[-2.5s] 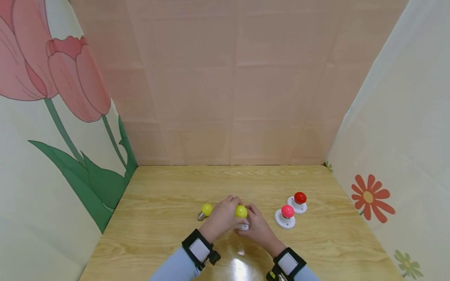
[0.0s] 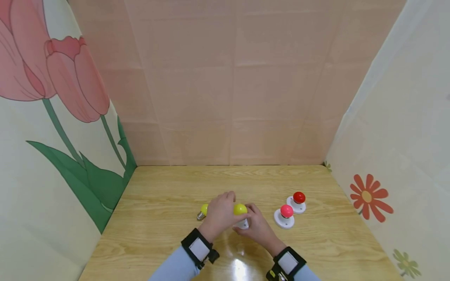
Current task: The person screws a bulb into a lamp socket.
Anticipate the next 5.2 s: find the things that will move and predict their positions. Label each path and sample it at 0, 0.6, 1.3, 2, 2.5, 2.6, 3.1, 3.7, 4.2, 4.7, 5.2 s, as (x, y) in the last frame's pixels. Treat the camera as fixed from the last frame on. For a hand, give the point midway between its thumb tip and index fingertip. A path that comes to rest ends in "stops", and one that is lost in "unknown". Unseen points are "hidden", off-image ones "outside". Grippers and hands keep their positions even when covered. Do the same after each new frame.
yellow light bulb: (240, 210) (242, 210) (240, 210) (241, 211) (241, 211) (241, 210) (240, 211) (242, 211) (242, 213) (244, 213) (259, 185)
white round lamp socket: (243, 224) (243, 224) (242, 224) (243, 225) (243, 225) (243, 225) (243, 225) (244, 225) (241, 222) (242, 222) (254, 192)
left hand: (254, 209) (255, 212) (254, 203) (254, 212) (256, 207) (255, 206) (254, 212) (255, 212) (219, 187) (189, 216) (193, 219)
right hand: (247, 219) (248, 218) (246, 220) (247, 218) (248, 219) (247, 219) (247, 219) (248, 219) (250, 221) (252, 221) (264, 192)

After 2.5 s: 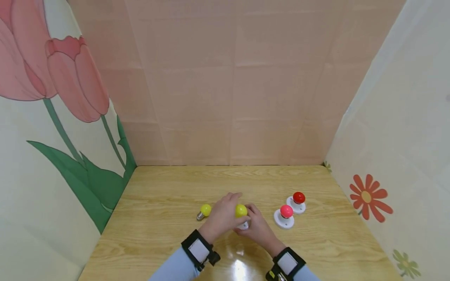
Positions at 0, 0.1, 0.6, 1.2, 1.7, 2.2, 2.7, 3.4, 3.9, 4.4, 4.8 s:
yellow light bulb: (241, 211) (241, 210) (240, 211) (242, 212) (242, 213) (244, 214) (259, 185) (262, 190) stops
white round lamp socket: (243, 226) (243, 225) (243, 225) (243, 225) (241, 222) (242, 222) (254, 193) (256, 195) stops
left hand: (256, 207) (255, 206) (253, 212) (255, 212) (219, 187) (188, 216) (193, 219) (197, 221) (199, 220) stops
right hand: (248, 219) (247, 219) (247, 219) (248, 219) (250, 221) (252, 221) (264, 192) (273, 192) (272, 187) (253, 201) (252, 212)

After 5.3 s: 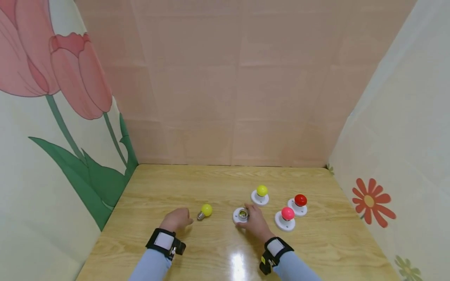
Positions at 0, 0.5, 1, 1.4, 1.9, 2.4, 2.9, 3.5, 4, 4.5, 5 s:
yellow light bulb: (206, 211) (206, 211) (206, 211) (206, 211) (207, 207) (208, 207) (208, 207) (212, 198) (233, 201) (233, 216) (232, 216)
white round lamp socket: (241, 215) (241, 215) (241, 216) (241, 216) (241, 215) (233, 222) (231, 242) (231, 236) (231, 229) (235, 231) (235, 231)
left hand: (202, 222) (203, 222) (210, 212) (221, 201) (220, 205) (220, 204) (220, 208) (226, 199) (249, 201) (250, 215) (249, 215)
right hand: (251, 215) (250, 216) (251, 216) (250, 216) (250, 215) (243, 222) (240, 242) (240, 236) (240, 228) (241, 225) (241, 225)

